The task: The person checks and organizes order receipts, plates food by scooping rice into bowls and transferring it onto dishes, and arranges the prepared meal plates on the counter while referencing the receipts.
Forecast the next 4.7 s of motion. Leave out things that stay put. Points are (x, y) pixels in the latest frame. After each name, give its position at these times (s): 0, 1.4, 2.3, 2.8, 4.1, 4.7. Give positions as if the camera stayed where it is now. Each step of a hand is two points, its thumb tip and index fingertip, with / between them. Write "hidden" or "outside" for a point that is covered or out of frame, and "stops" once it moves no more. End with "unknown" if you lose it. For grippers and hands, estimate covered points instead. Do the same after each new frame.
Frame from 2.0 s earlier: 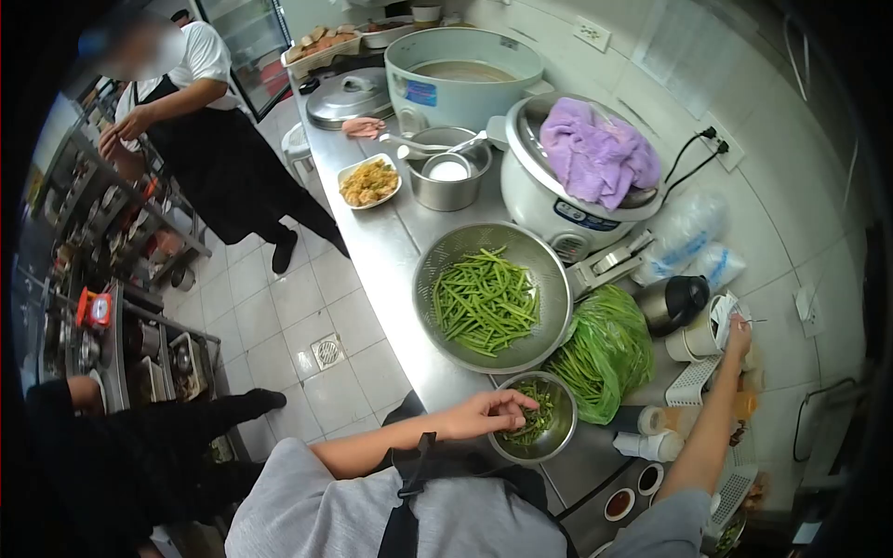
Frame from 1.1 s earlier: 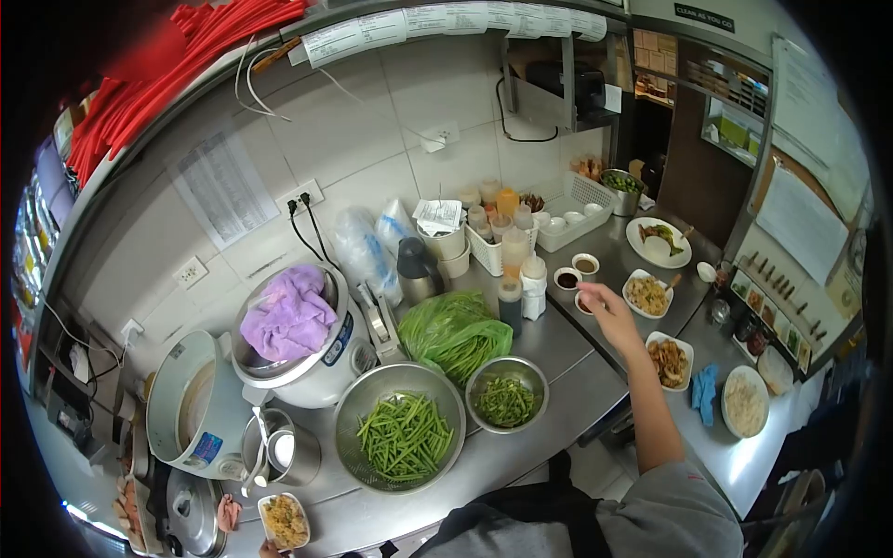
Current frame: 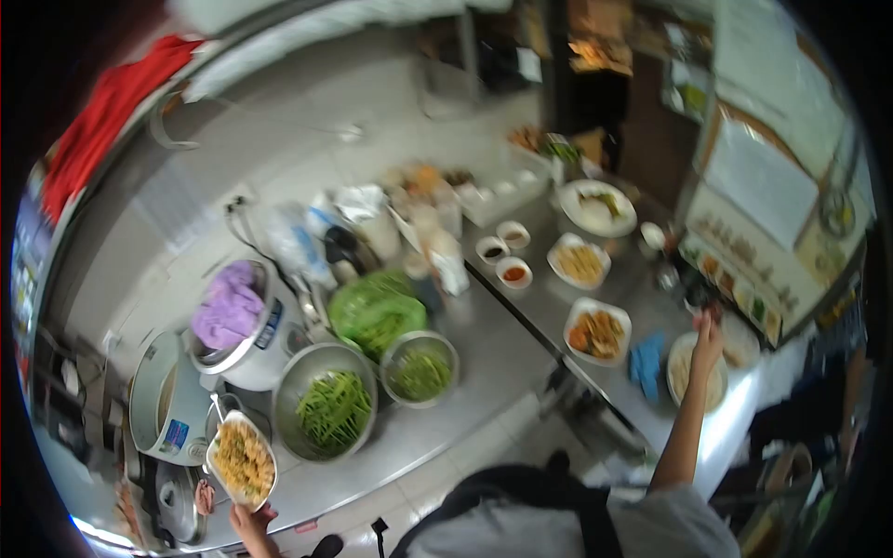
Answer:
square white dish of fried rice: (241, 460) (541, 304) (546, 282) (558, 245) (627, 257) (629, 245)
square white dish of fried rice with a clothespin: (579, 262) (579, 262) (579, 260) (569, 295) (564, 307) (564, 301)
square white dish of stir-fried meat: (597, 332) (597, 331) (642, 335) stops
left hand: (234, 499)/(243, 493) (518, 317)/(522, 313) (521, 275)/(526, 272) (538, 237)/(541, 242) (605, 236)/(605, 233) (620, 230)/(614, 227)
right hand: (704, 316)/(698, 315) (627, 315)/(622, 308) (598, 271)/(594, 281) (589, 304)/(589, 311) (583, 315)/(575, 320) (637, 352)/(637, 358)

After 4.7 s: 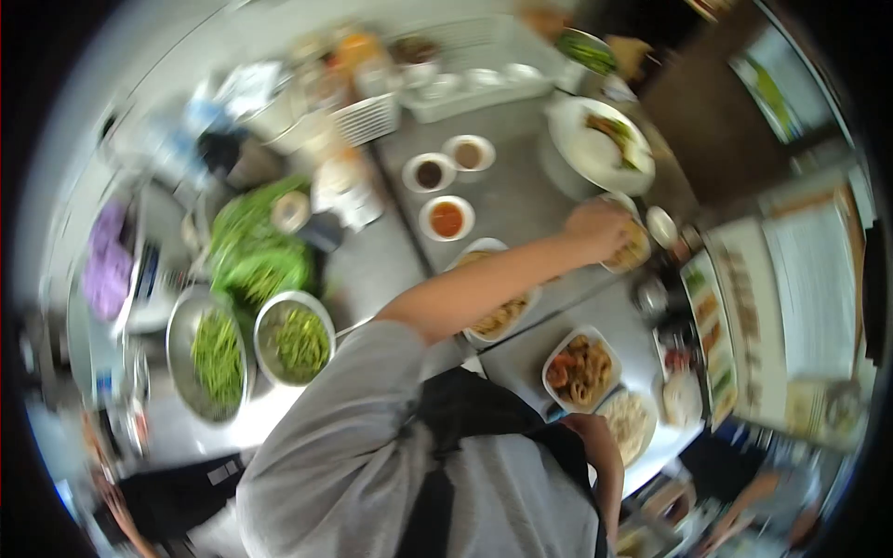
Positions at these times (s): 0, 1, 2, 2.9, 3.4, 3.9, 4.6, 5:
left hand: (625, 241)/(618, 226) outside (740, 485)/(742, 485) (776, 397)/(775, 393) (799, 446)/(798, 445) (783, 483)/(786, 482) (776, 495)/(777, 496) (801, 479)/(800, 481)
right hand: (557, 421)/(555, 421) outside (734, 505)/(743, 501) (783, 429)/(782, 428) (784, 437)/(782, 440) (775, 439)/(772, 443) (799, 416)/(796, 419) (826, 455)/(831, 462)

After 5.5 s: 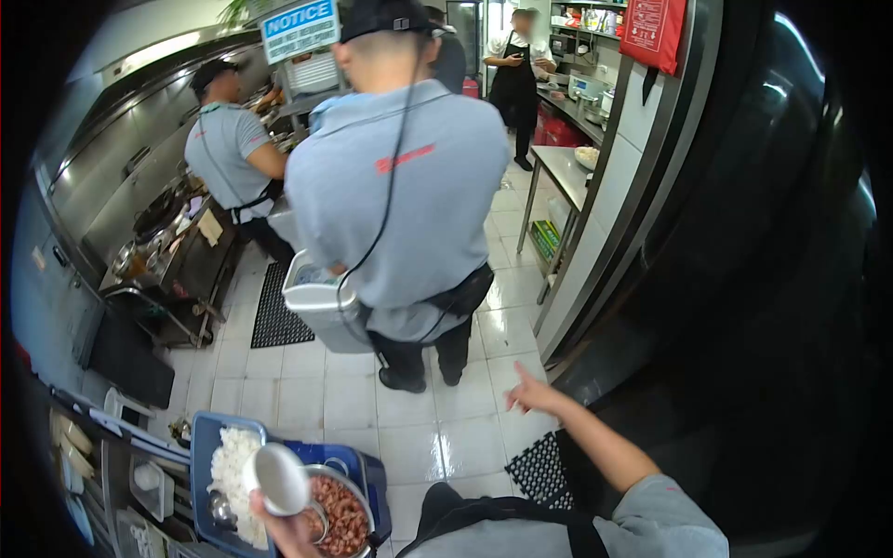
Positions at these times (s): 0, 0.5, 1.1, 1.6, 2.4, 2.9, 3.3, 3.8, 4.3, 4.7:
small white bowl: (278, 480) (557, 218) (497, 175) (524, 114) (522, 103) (557, 95) (564, 89) (568, 82) (569, 85) (568, 90)
purple towel: hidden (620, 92) (620, 92) (620, 92) (620, 92) (617, 88) (609, 81) (570, 95) (580, 96) (563, 99)
left hand: (247, 493)/(260, 472) (539, 202)/(557, 209) (489, 162)/(495, 170) (517, 105)/(525, 112) (517, 96)/(526, 102) (552, 88)/(558, 94) (561, 83)/(566, 88) stops
right hand: (508, 390)/(521, 357) (590, 280)/(593, 269) (565, 200)/(558, 204) (546, 131)/(556, 134) (555, 87)/(569, 89) (611, 84)/(620, 79) (601, 74)/(605, 74) (566, 86)/(568, 86) (576, 86)/(579, 90) (570, 91)/(572, 95)

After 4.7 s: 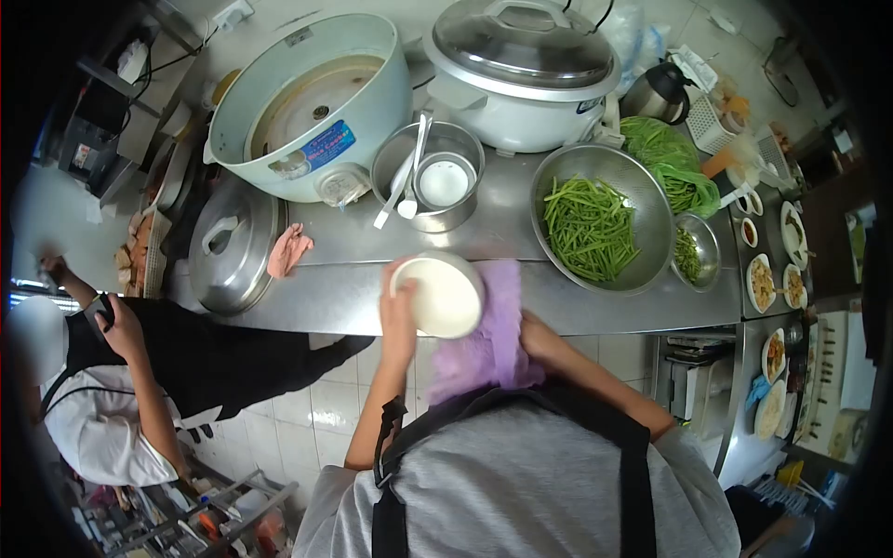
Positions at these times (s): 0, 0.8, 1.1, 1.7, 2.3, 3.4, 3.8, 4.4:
small white bowl: (438, 294) (503, 249) (505, 246) stops
purple towel: (488, 342) (733, 240) (776, 263) (734, 146) (439, 19) (398, 288) (363, 262) (363, 262)
steel rice cooker lid: (522, 42) (522, 42) (522, 42) outside (453, 143) (367, 307) (351, 282) (351, 282)
white plastic rice paddle: (395, 194) (395, 194) (395, 194) (395, 194) hidden (385, 182) (389, 157) (474, 169)
left hand: (409, 285)/(413, 263) (487, 239)/(481, 225) (557, 75)/(561, 55) outside (419, 160)/(416, 124) (352, 275)/(346, 277) (302, 272)/(291, 254) (497, 257)/(487, 244)
right hand: (496, 312)/(487, 293) (753, 248)/(747, 224) (791, 233)/(794, 221) (719, 134)/(711, 119) (461, 156)/(454, 40) (380, 222)/(378, 216) (417, 131)/(410, 126) (523, 189)/(515, 164)

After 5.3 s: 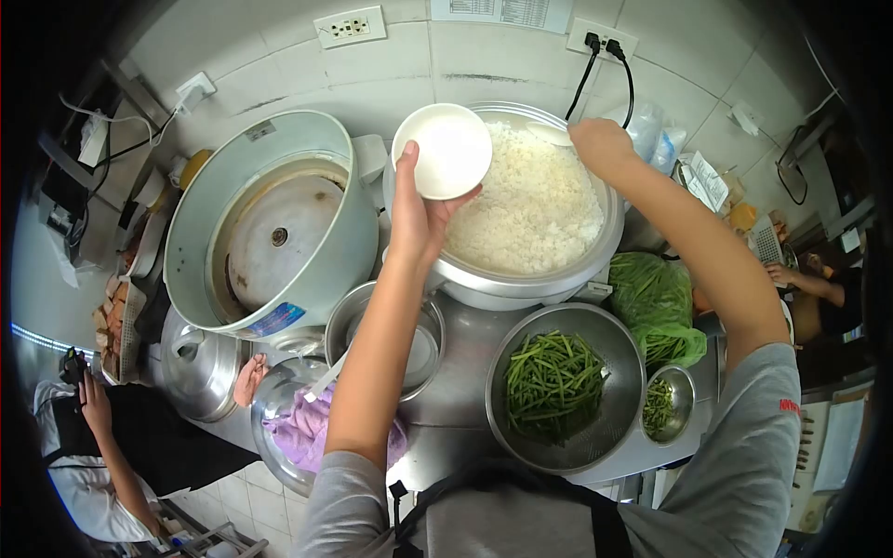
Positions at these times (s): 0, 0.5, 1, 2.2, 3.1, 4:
small white bowl: (442, 151) (440, 134) (439, 134) (396, 129) (494, 171) (447, 145)
white plastic rice paddle: (553, 135) (545, 154) (528, 196) (514, 249) (519, 130) (583, 198)
left hand: (407, 145)/(439, 142) (387, 140)/(428, 121) (394, 132)/(420, 127) (374, 138)/(349, 124) (460, 142)/(477, 147) (400, 137)/(445, 129)
right hand: (583, 145)/(582, 147) (572, 165)/(580, 167) (558, 206)/(564, 202) (525, 244)/(543, 255) (563, 124)/(567, 128) (604, 194)/(616, 196)

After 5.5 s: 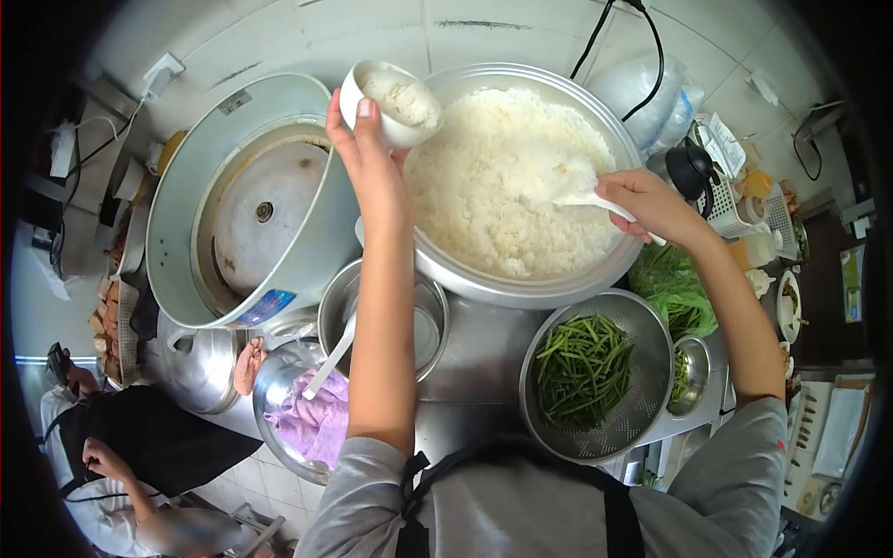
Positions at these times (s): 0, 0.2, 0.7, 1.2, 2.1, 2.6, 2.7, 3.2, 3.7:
small white bowl: (391, 105) (430, 116) (444, 69) (461, 70) (479, 100) (489, 110) (489, 111) (480, 106) (476, 110)
white plastic rice paddle: (585, 193) (578, 139) (481, 63) (561, 62) (549, 50) (529, 56) (526, 62) (504, 84) (500, 93)
left hand: (365, 104)/(344, 94) (413, 100)/(392, 96) (441, 55)/(412, 55) (418, 57)/(450, 49) (430, 74)/(470, 71) (441, 78)/(484, 82) (441, 76)/(486, 80) (432, 76)/(482, 82) (425, 81)/(473, 81)
right hand: (597, 190)/(598, 206) (584, 160)/(569, 146) (511, 133)/(501, 75) (571, 109)/(569, 72) (597, 101)/(577, 60) (587, 87)/(562, 53) (592, 98)/(560, 63) (586, 123)/(541, 95) (569, 143)/(550, 93)

